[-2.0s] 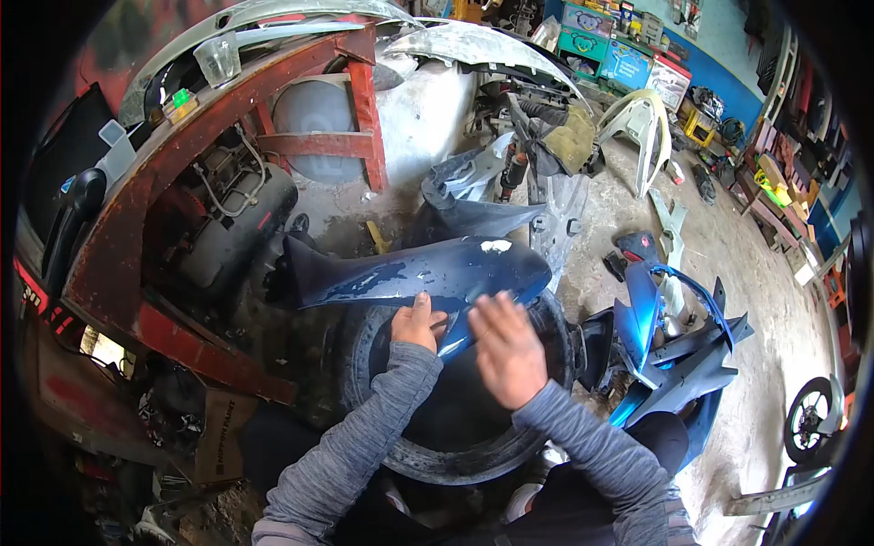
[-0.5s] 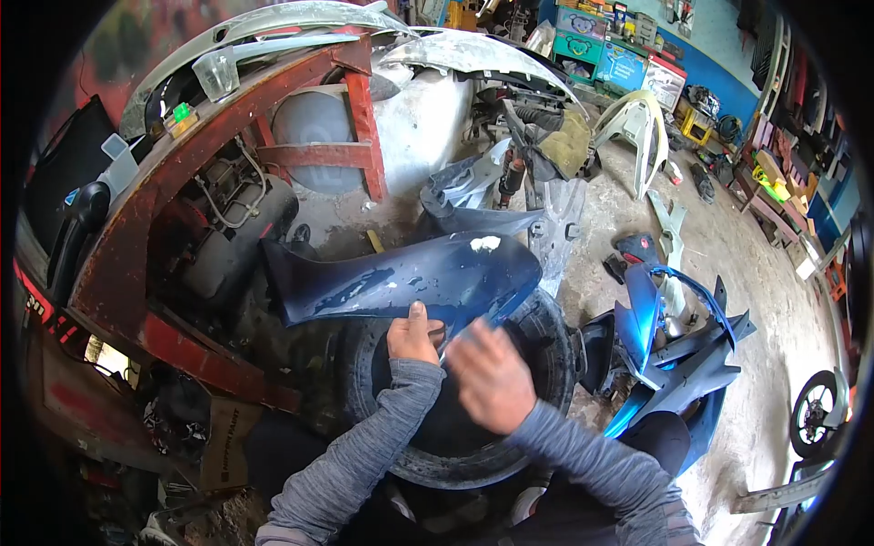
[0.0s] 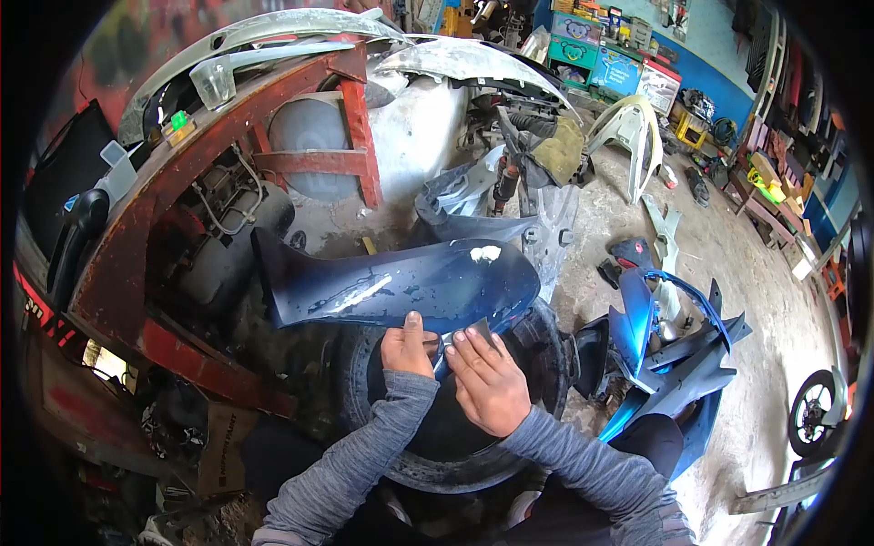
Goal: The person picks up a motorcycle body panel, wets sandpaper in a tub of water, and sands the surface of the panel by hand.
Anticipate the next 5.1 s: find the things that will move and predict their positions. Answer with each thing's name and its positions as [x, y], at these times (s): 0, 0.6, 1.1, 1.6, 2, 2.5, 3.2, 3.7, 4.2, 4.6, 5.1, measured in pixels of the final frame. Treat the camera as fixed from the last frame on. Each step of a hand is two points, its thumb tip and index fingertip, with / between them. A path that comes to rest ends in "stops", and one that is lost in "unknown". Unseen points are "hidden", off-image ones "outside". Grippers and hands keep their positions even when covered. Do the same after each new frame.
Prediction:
small piece of gray sandpaper: [471, 332] [503, 305] [502, 313] [507, 313] [511, 313] [520, 308] [480, 345] [484, 329] [488, 316] [471, 341] [512, 312]
left hand: [409, 306]/[424, 330] [424, 314]/[434, 343] [426, 315]/[432, 340] [433, 314]/[438, 341] [426, 312]/[433, 341] [427, 319]/[432, 347] [421, 308]/[428, 335] [411, 300]/[420, 328] [416, 302]/[425, 327] [420, 306]/[424, 322] [439, 322]/[425, 310]
right hand: [462, 378]/[453, 348] [481, 346]/[479, 313] [470, 355]/[476, 318] unknown

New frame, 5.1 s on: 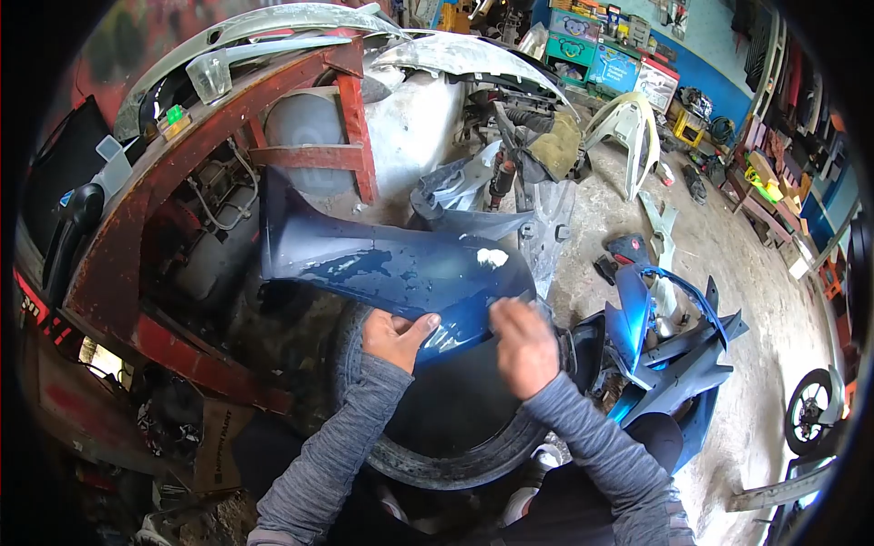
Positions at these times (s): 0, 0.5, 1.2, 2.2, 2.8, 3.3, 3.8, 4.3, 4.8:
dark blue motorcycle body panel: [403, 272] [412, 293] [415, 292] [408, 299] stops
small piece of gray sandpaper: [508, 306] [502, 320] [487, 329] [499, 317] [504, 314] [504, 311] [490, 323] [484, 317] [478, 310]
left hand: [433, 316]/[420, 304] [436, 331]/[421, 325] [441, 325]/[429, 320] [433, 333]/[414, 337] [431, 335]/[409, 342] [432, 330]/[411, 345] [430, 334]/[410, 348] [430, 330]/[413, 342] [428, 329]/[412, 337]
right hand: [504, 332]/[499, 304] [497, 342]/[492, 321] [480, 357]/[478, 332] [497, 339]/[496, 315] [505, 334]/[502, 313] [501, 327]/[501, 307] [485, 347]/[482, 326] [458, 375]/[453, 346] [471, 341]/[468, 315]

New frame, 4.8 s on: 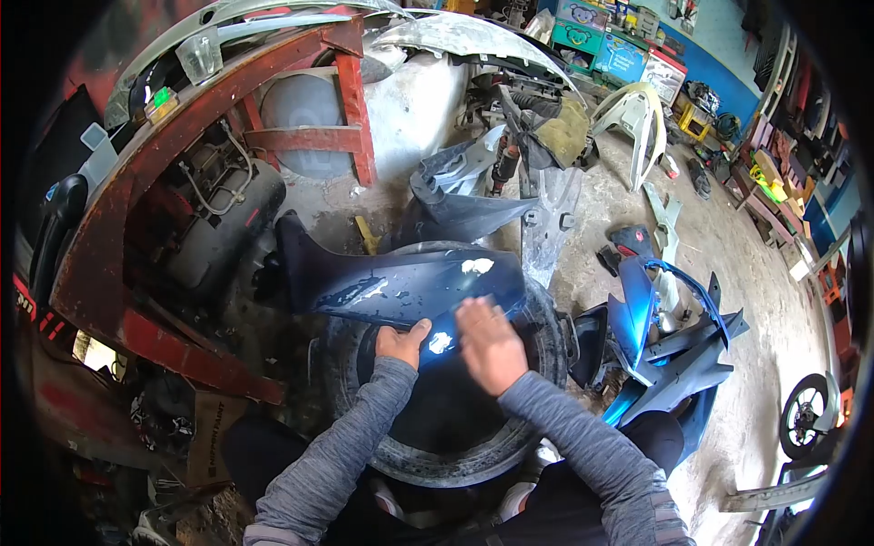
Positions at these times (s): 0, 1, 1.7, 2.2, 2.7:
small piece of gray sandpaper: [481, 302] [512, 324] [495, 335] [509, 330] [483, 348]
left hand: [427, 320]/[410, 328] [414, 312]/[394, 306] [400, 303]/[382, 297] [399, 307]/[381, 303] [411, 318]/[396, 312]
right hand: [472, 335]/[470, 307] [507, 355]/[503, 329] [503, 366]/[494, 340] [510, 360]/[503, 334] [498, 374]/[481, 351]

